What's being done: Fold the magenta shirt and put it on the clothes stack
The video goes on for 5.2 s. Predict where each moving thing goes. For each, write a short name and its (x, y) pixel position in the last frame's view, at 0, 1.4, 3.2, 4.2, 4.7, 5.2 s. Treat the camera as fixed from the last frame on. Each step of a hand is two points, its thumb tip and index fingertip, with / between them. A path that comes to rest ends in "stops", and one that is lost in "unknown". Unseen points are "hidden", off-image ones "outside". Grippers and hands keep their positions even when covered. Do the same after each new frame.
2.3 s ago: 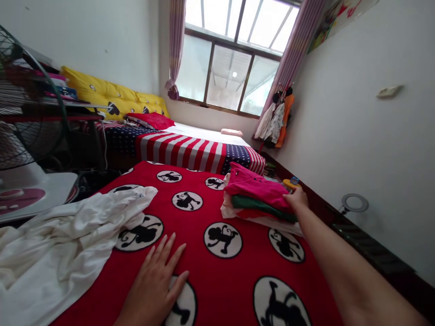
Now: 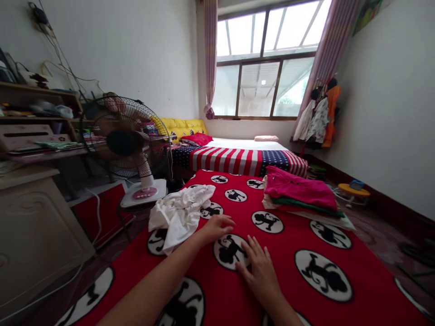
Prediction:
white shirt with blue print: (181, 212) (239, 243) (242, 246) (257, 247) (276, 262) hidden
right hand: (239, 262)/(240, 243) (259, 248)/(256, 240) (300, 239)/(296, 247) (297, 246)/(302, 238) (312, 241)/(317, 228) (262, 230)/(268, 214)

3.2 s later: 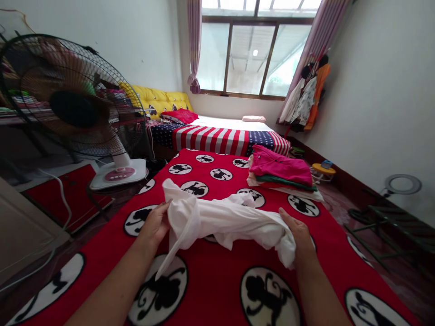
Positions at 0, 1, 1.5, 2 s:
white shirt with blue print: (226, 221) (240, 221) (258, 235) hidden
left hand: (174, 203)/(169, 201) (204, 220)/(206, 217) (230, 258)/(228, 211) unknown
right hand: (281, 212)/(276, 218) (279, 218)/(283, 211) (294, 213)/(299, 201) (246, 205)/(253, 190)

